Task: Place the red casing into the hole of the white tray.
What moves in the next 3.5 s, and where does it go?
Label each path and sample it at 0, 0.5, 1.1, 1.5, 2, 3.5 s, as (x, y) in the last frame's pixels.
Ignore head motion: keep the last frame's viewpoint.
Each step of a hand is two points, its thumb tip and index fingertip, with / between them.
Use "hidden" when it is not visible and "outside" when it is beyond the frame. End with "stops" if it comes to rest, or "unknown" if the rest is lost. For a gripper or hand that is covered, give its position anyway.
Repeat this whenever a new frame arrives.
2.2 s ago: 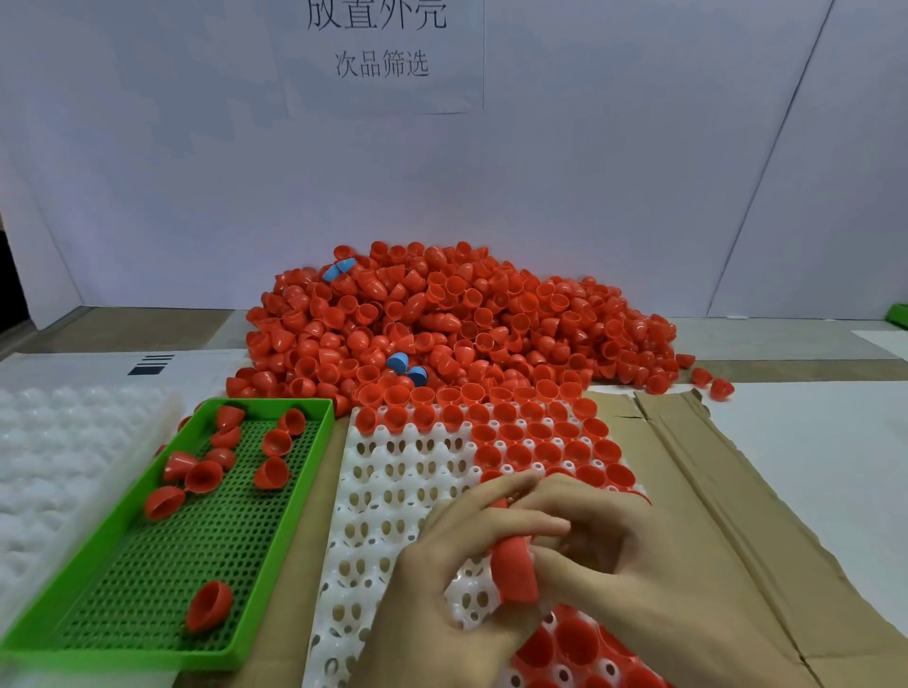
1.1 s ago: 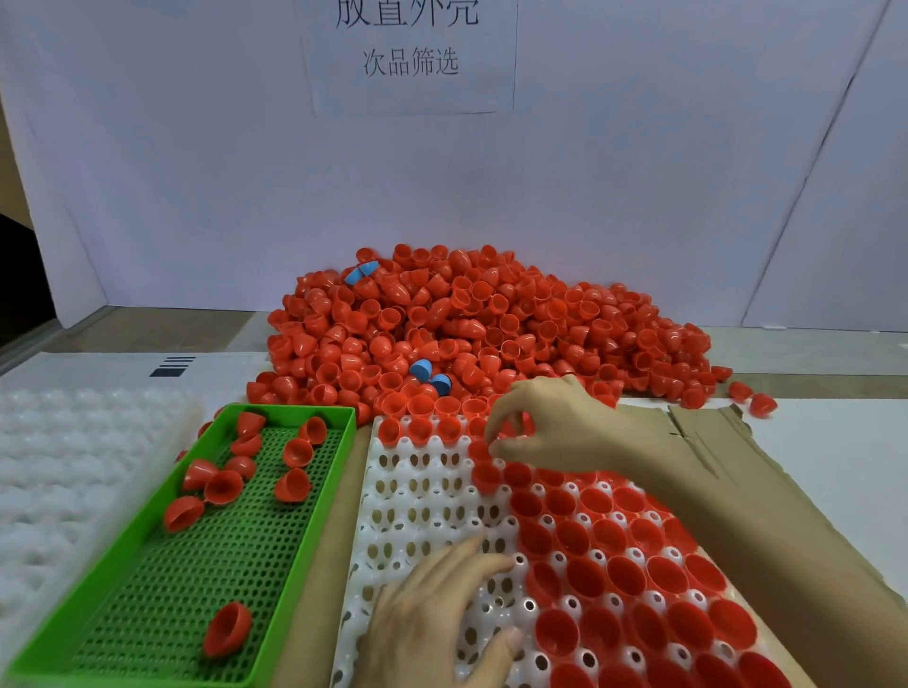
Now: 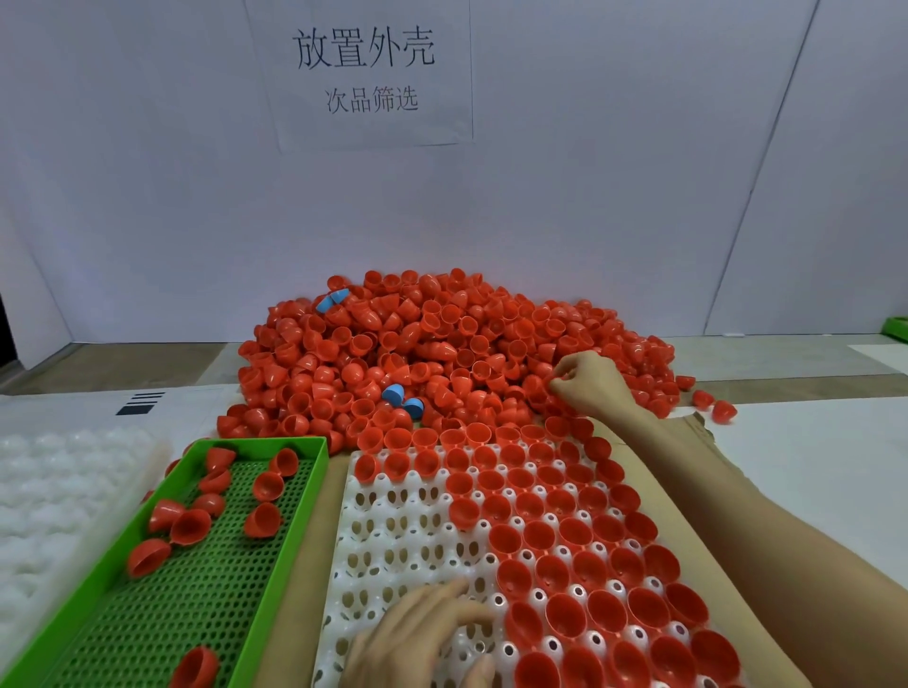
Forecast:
red hinged plastic casing: hidden (511, 366) (467, 594) (513, 561) (495, 539) (476, 558)

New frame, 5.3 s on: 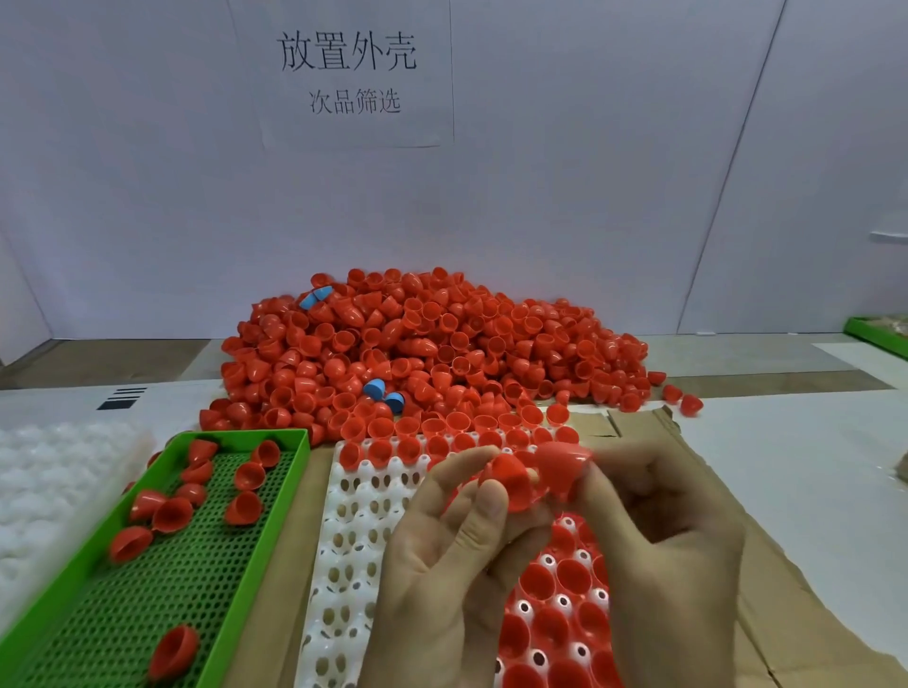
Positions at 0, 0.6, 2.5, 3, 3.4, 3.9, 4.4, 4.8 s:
red casing half shell: (512, 482) (471, 508) (186, 455) (194, 454) hidden hidden hidden (174, 535)
red casing half shell: (562, 467) (594, 492) hidden hidden hidden hidden hidden (215, 484)
red hinged plastic casing: hidden hidden hidden hidden hidden hidden (331, 333) (464, 350)
left hand: (581, 597)/(529, 477) (486, 500)/(490, 492) (222, 456)/(206, 435) (204, 442)/(217, 418) (304, 400)/(304, 375) (336, 369)/(345, 354) (336, 330)/(324, 318) (445, 351)/(480, 371)
right hand: (550, 469)/(561, 486) (579, 498)/(595, 488) unknown

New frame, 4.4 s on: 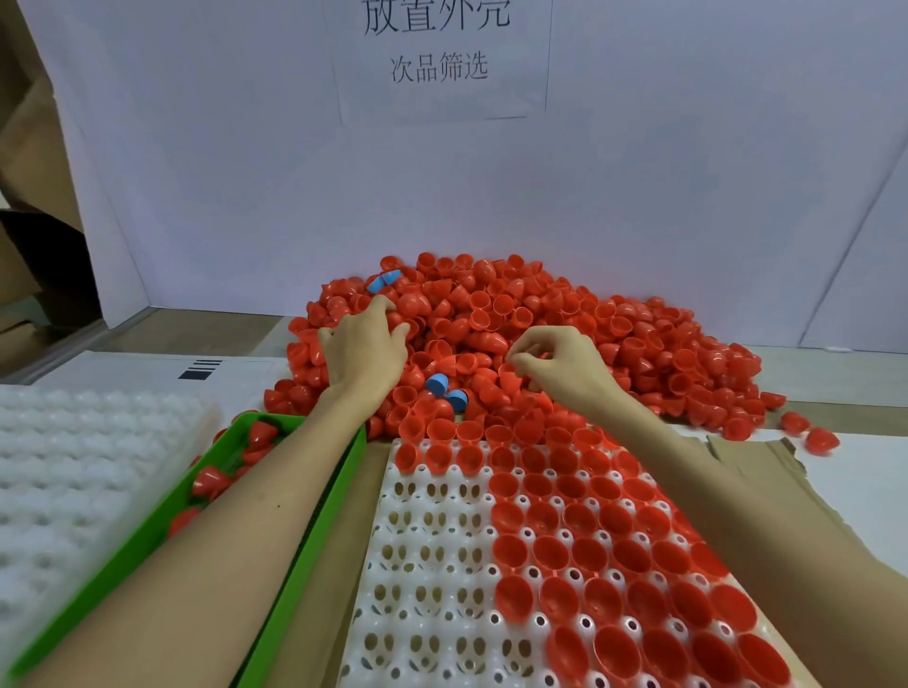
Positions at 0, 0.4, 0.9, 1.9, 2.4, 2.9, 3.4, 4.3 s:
red hinged plastic casing: (396, 322) (547, 360) (570, 458) (620, 414) (535, 463) (471, 499) stops
left hand: (402, 319)/(390, 305) (524, 358)/(565, 386) (534, 418)/(579, 489) (482, 431)/(502, 448) (450, 571)/(467, 526) (448, 567)/(464, 524) (457, 432)/(472, 431) (467, 324)/(453, 302)
right hand: (519, 356)/(508, 362) (576, 356)/(561, 340) (584, 470)/(573, 448) (631, 400)/(595, 405) (501, 457)/(509, 466) (449, 469)/(481, 492) (461, 489)/(463, 491) (524, 404)/(507, 413)

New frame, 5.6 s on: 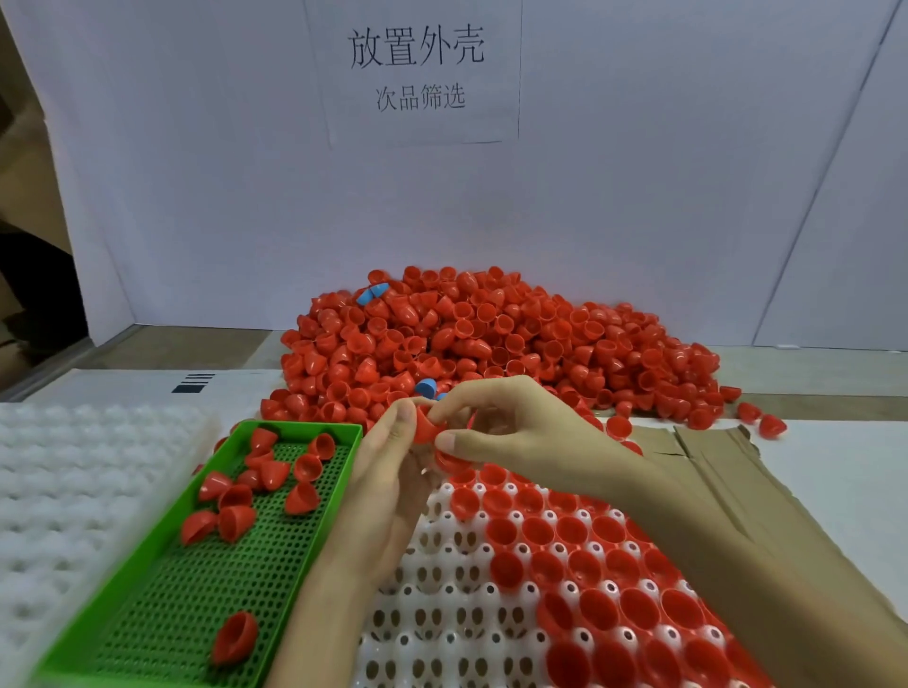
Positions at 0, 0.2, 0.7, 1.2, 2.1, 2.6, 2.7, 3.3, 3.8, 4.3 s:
red hinged plastic casing: (437, 440) (426, 437) (444, 480) (427, 491) stops
red hinged plastic casing: hidden hidden hidden hidden hidden (422, 357) (427, 348) (513, 386) (509, 410) (502, 419)
left hand: (413, 390)/(451, 397) (402, 393)/(440, 397) (329, 413)/(369, 408) (378, 424)/(400, 425) (439, 416)/(453, 413) (433, 357)/(416, 343) (440, 344)/(428, 334) (517, 388)/(518, 366) (502, 421)/(499, 378) (479, 396)/(496, 417)
right hand: (439, 431)/(423, 423) (439, 437)/(419, 429) (437, 476)/(431, 480) (437, 486)/(447, 482) (520, 364)/(509, 373) (535, 379)/(523, 385) (540, 377)/(529, 383) (545, 397)/(518, 385) (527, 434)/(524, 423) (525, 428)/(525, 426)

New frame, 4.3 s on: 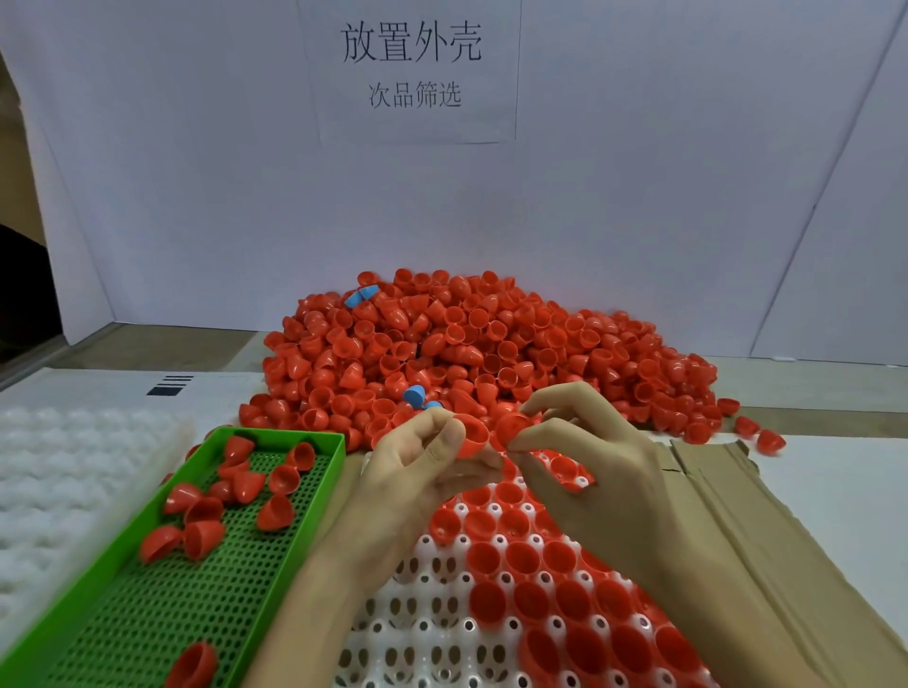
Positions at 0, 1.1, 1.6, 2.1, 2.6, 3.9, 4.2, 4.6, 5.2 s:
red hinged plastic casing: (491, 433) (303, 403) (256, 464) stops
red hinged plastic casing: hidden hidden hidden (497, 335) (497, 319) (487, 436) (482, 433) (363, 410) (239, 482)
left hand: (464, 411)/(484, 432) (356, 411)/(390, 394) (353, 403)/(378, 409) (416, 417)/(434, 431) (432, 427)/(450, 439) (475, 439)/(491, 417) (442, 405)/(467, 401) (366, 393)/(390, 392) (297, 404)/(328, 386)
right hand: (514, 444)/(515, 442) (312, 383)/(309, 378) (462, 364)/(442, 361) (486, 345)/(506, 317) (493, 324)/(492, 304) (498, 464)/(492, 421) (500, 444)/(486, 429) (378, 384)/(374, 398) (470, 386)/(452, 393)

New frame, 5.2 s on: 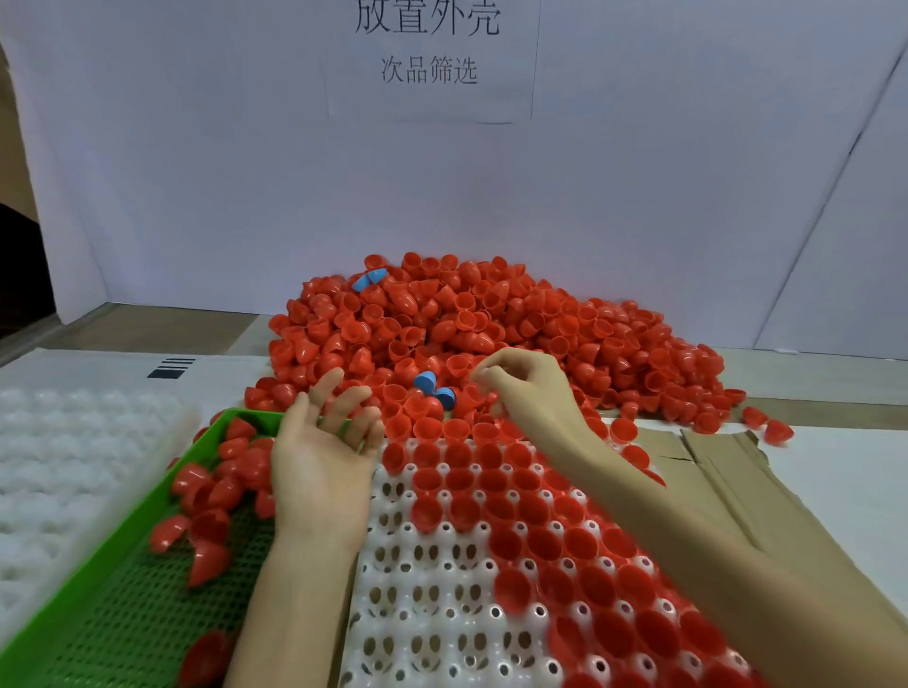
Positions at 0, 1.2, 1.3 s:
left hand: (313, 387)/(346, 369) (457, 406)/(466, 390) (463, 410)/(469, 387)
right hand: (488, 372)/(470, 379) (510, 357)/(493, 385) (486, 380)/(467, 402)

